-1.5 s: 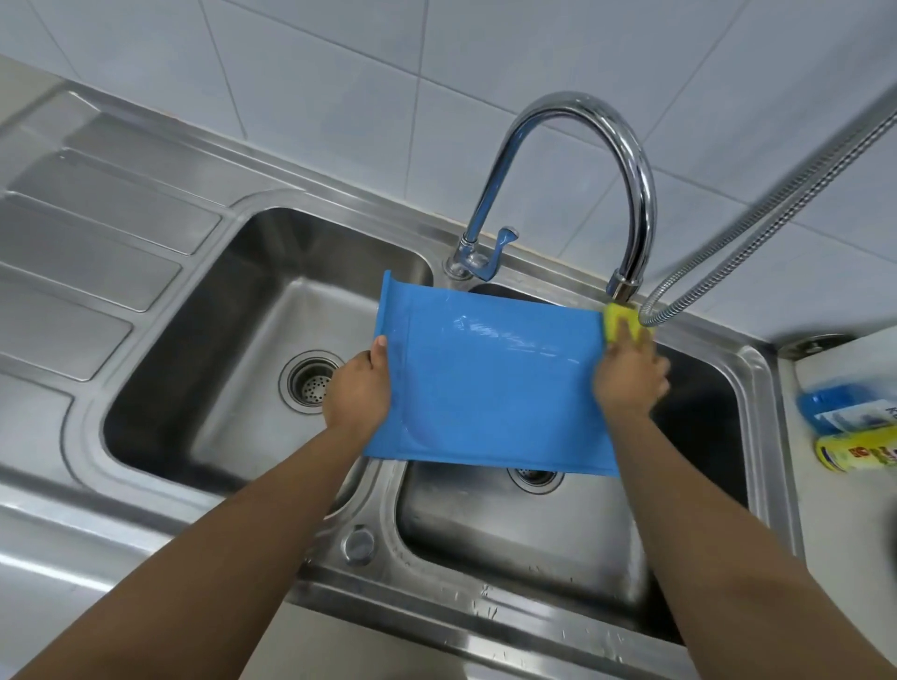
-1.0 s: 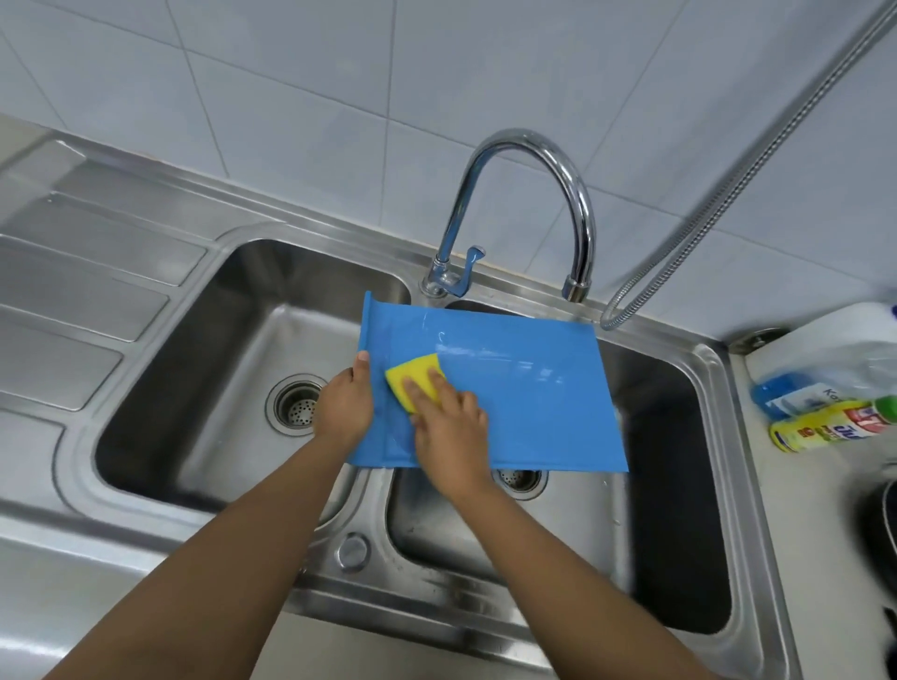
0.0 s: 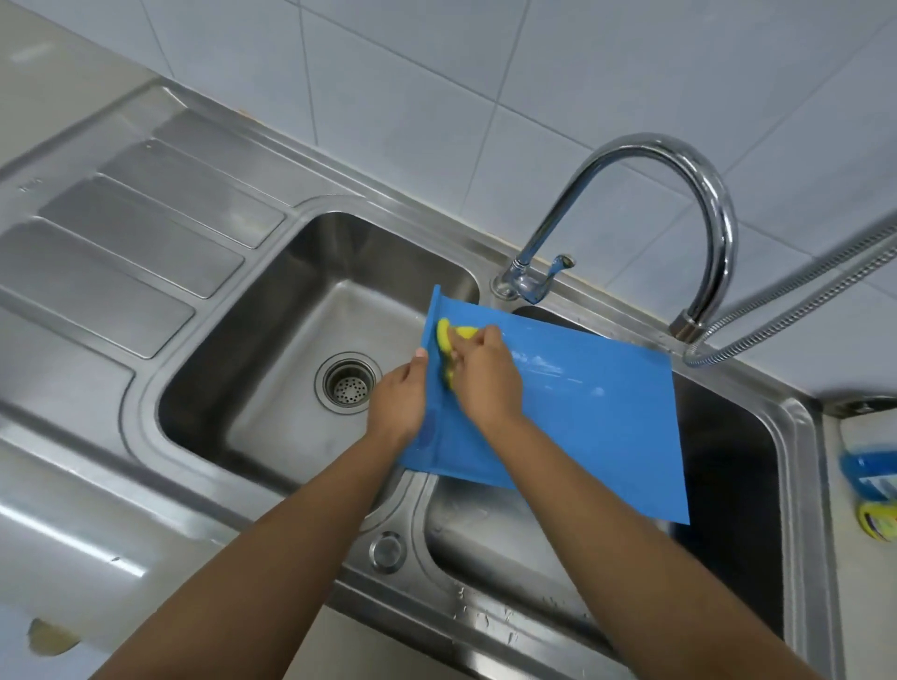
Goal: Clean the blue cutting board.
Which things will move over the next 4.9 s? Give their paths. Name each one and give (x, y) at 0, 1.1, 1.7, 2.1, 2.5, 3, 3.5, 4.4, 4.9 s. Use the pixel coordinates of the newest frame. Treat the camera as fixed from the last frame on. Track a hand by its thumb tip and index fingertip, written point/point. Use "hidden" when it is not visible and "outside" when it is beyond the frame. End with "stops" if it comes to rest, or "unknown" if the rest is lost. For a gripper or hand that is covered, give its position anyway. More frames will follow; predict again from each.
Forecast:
yellow sponge: (453, 345) (562, 393) (595, 413) (573, 403) (588, 414) (472, 398) (602, 438) (519, 421) (603, 440)
chrome faucet handle: (549, 278) (549, 278) (534, 285) stops
right hand: (457, 353)/(449, 337) (559, 411)/(557, 388) (510, 329)/(545, 279) (553, 422)/(588, 386) (584, 409)/(586, 430) (458, 417)/(466, 377) (593, 417)/(593, 434) (519, 421)/(519, 418) (566, 457)/(601, 441)

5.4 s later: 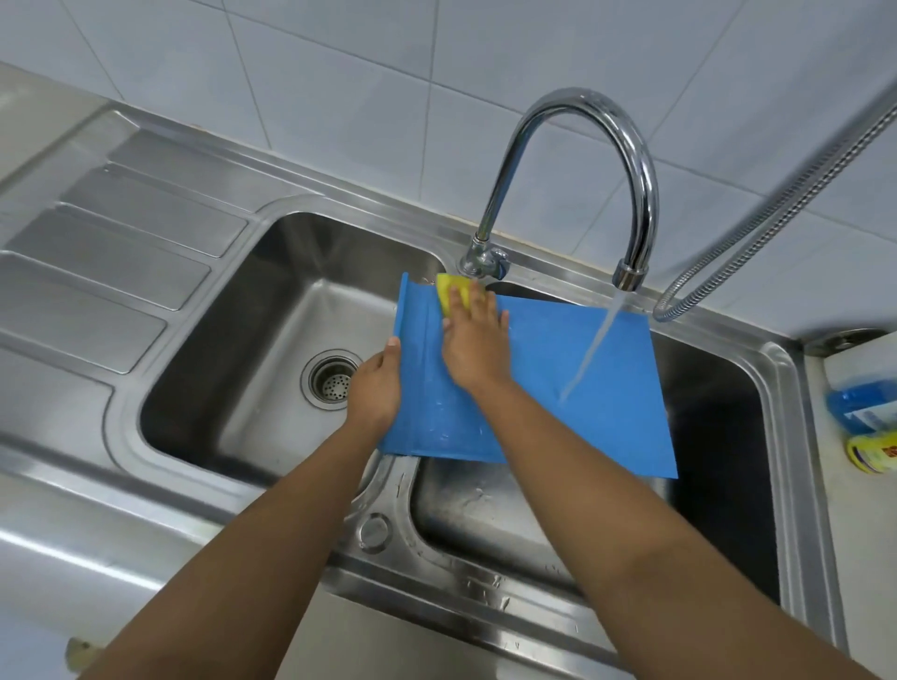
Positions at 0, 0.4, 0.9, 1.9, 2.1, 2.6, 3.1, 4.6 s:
blue cutting board: (527, 379) (522, 379) (523, 383) (526, 389) (534, 396) (571, 407) (581, 401) (615, 433)
yellow sponge: (454, 293) (616, 366) (557, 409) (566, 425) (657, 431) (819, 443) (846, 440) (840, 453)
left hand: (391, 337)/(412, 368) (389, 335)/(407, 363) (394, 332)/(408, 355) (410, 341)/(403, 379) (420, 348)/(413, 386) (457, 360)/(446, 394) (473, 349)/(458, 384) (536, 389)/(507, 339)
right hand: (451, 318)/(457, 285) (596, 396)/(617, 372) (560, 451)/(561, 404) (577, 399)/(578, 431) (650, 417)/(645, 435) (798, 457)/(825, 453) (813, 440)/(844, 435) (759, 477)/(719, 497)

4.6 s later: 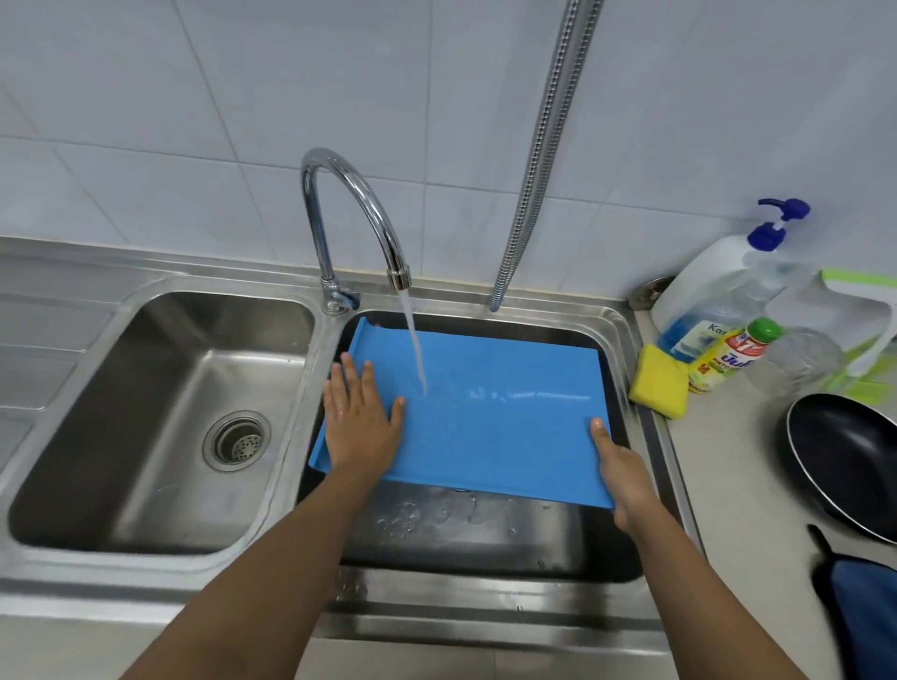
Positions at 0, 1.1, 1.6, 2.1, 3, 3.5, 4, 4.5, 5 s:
blue cutting board: (471, 415) (397, 428) (407, 419) (471, 409) (487, 417) (467, 414) (488, 427) (503, 434) (544, 461)
left hand: (396, 395)/(361, 358) (260, 396)/(261, 408) (282, 358)/(284, 372) (332, 358)/(309, 339) (367, 360)/(334, 350) (340, 372)/(340, 368) (352, 372)/(347, 371) (381, 370)/(388, 359) (440, 397)/(448, 403)
right hand: (591, 418)/(575, 447) (505, 431)/(495, 462) (505, 457)/(499, 463) (599, 372)/(586, 407) (625, 389)/(605, 403) (602, 409)/(588, 408) (627, 437)/(619, 427) (660, 442)/(643, 440) (778, 547)/(791, 529)

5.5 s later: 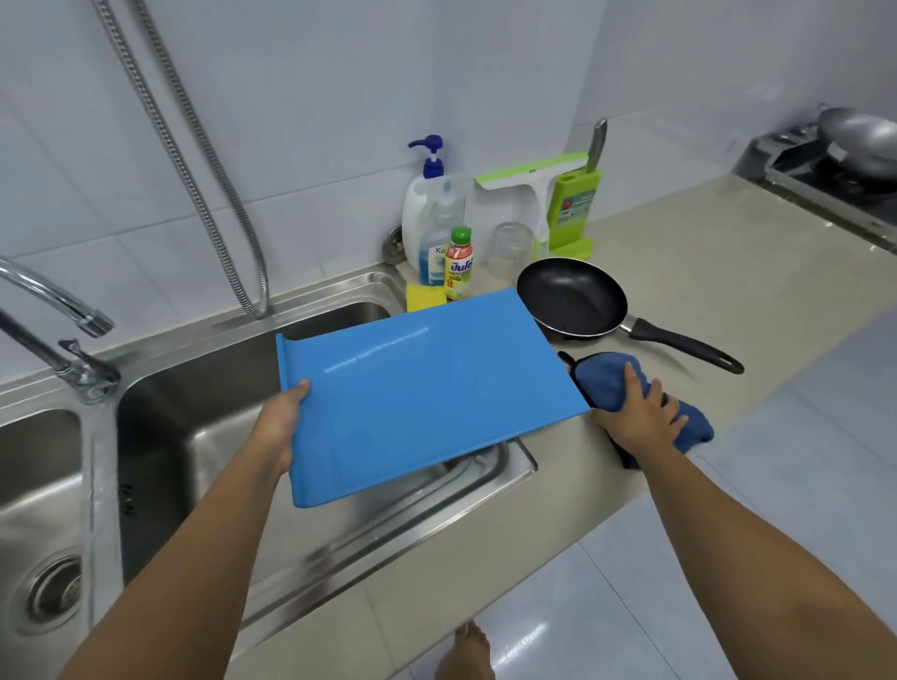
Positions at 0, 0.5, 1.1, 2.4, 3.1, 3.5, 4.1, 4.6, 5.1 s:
blue cutting board: (422, 394) (410, 406) (237, 527) (132, 605) (134, 600) (146, 606) (175, 570) (166, 587) (154, 611)
dark blue cloth with black trim: (638, 400) (580, 379) (358, 456) (138, 636) (106, 594) (310, 470) (341, 443) outside (132, 570)
left hand: (313, 380)/(323, 389) (304, 400)/(313, 407) (68, 562)/(95, 559) outside outside outside outside outside outside
right hand: (587, 410)/(632, 368) (582, 355)/(587, 346) (302, 449)/(322, 418) outside/(10, 632) outside (218, 493)/(232, 453) (274, 461)/(286, 419) outside outside

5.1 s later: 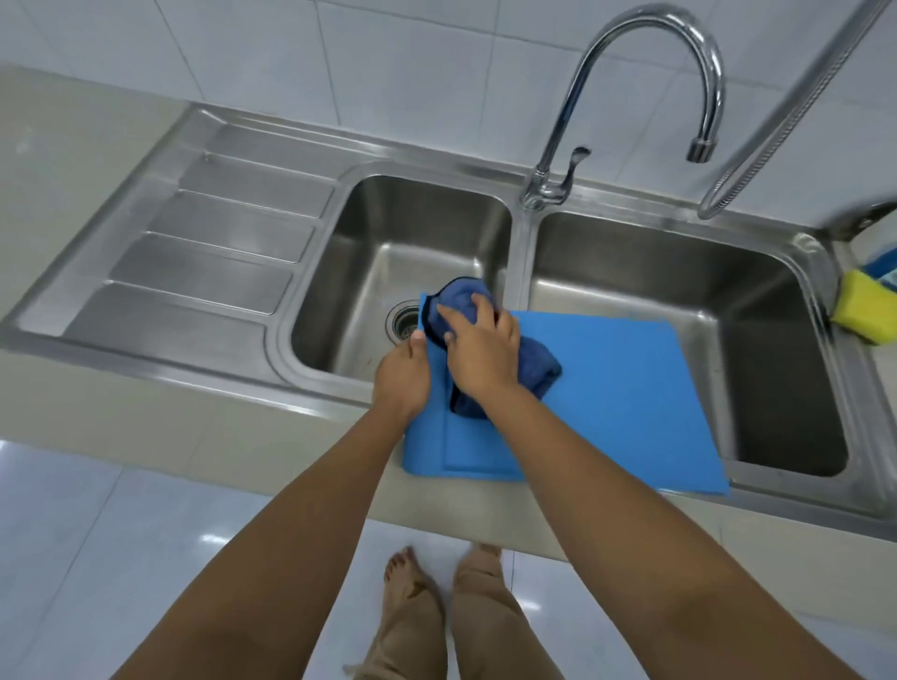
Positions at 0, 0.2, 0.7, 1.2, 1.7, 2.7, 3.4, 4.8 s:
blue cutting board: (558, 398) (568, 422) (566, 392) (564, 389) (565, 386) (564, 374) stops
dark blue cloth with black trim: (489, 351) (504, 404) (579, 464) (710, 452) (563, 404) (697, 369) (509, 317) (532, 392)
left hand: (414, 329)/(428, 354) (430, 331)/(440, 355) (438, 316)/(440, 342) (436, 314)/(441, 346) (440, 312)/(446, 339) (433, 305)/(439, 335) (429, 304)/(441, 335) (448, 311)/(447, 342)
right hand: (452, 330)/(444, 304) (469, 397)/(455, 365) (565, 466)/(531, 473) (657, 415)/(695, 394) (560, 391)/(571, 354) (689, 350)/(705, 317) (483, 313)/(465, 276) (517, 386)/(510, 346)

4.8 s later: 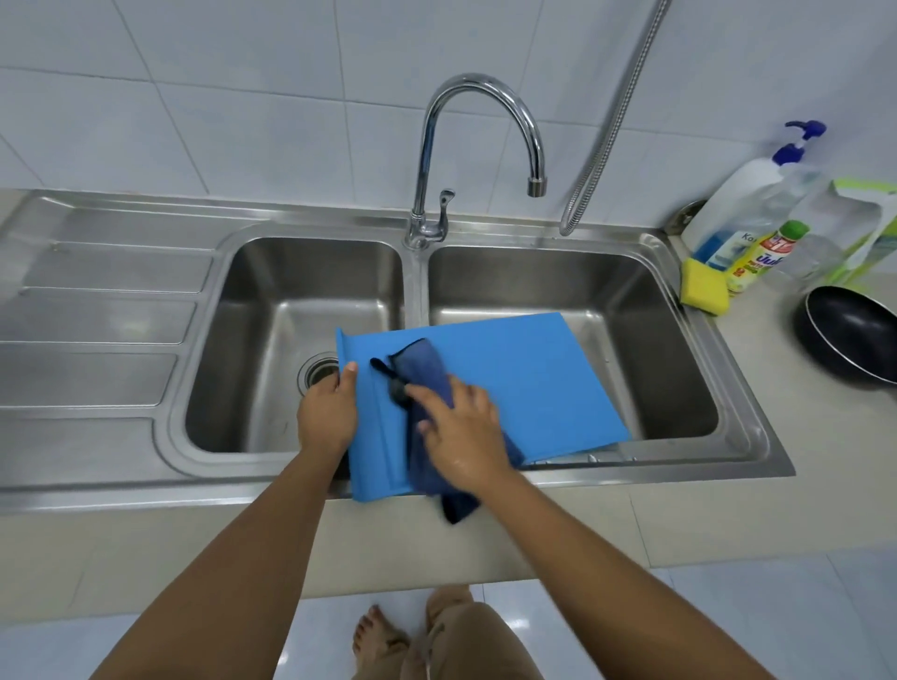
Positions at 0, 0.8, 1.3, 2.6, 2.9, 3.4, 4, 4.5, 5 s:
blue cutting board: (474, 397) (475, 397) (447, 397) (549, 284) (478, 269) (423, 335) (434, 435) (437, 431) (444, 434)
dark blue cloth with black trim: (443, 423) (465, 439) (485, 429) (646, 372) (610, 364) (578, 394) (530, 443) (497, 434) (414, 474)
left hand: (347, 363)/(354, 393) (349, 360)/(347, 389) (314, 436)/(344, 409) (524, 262)/(489, 218) (466, 179)/(428, 175) (290, 231)/(304, 255) (322, 385)/(330, 405) (310, 377)/(316, 409) (299, 381)/(323, 400)
right hand: (428, 421)/(415, 385) (448, 439)/(432, 398) (471, 430)/(451, 392) (666, 363)/(695, 332) (634, 352)/(624, 333) (575, 342)/(594, 354) (491, 410)/(495, 400) (458, 422)/(468, 389) (370, 460)/(362, 422)

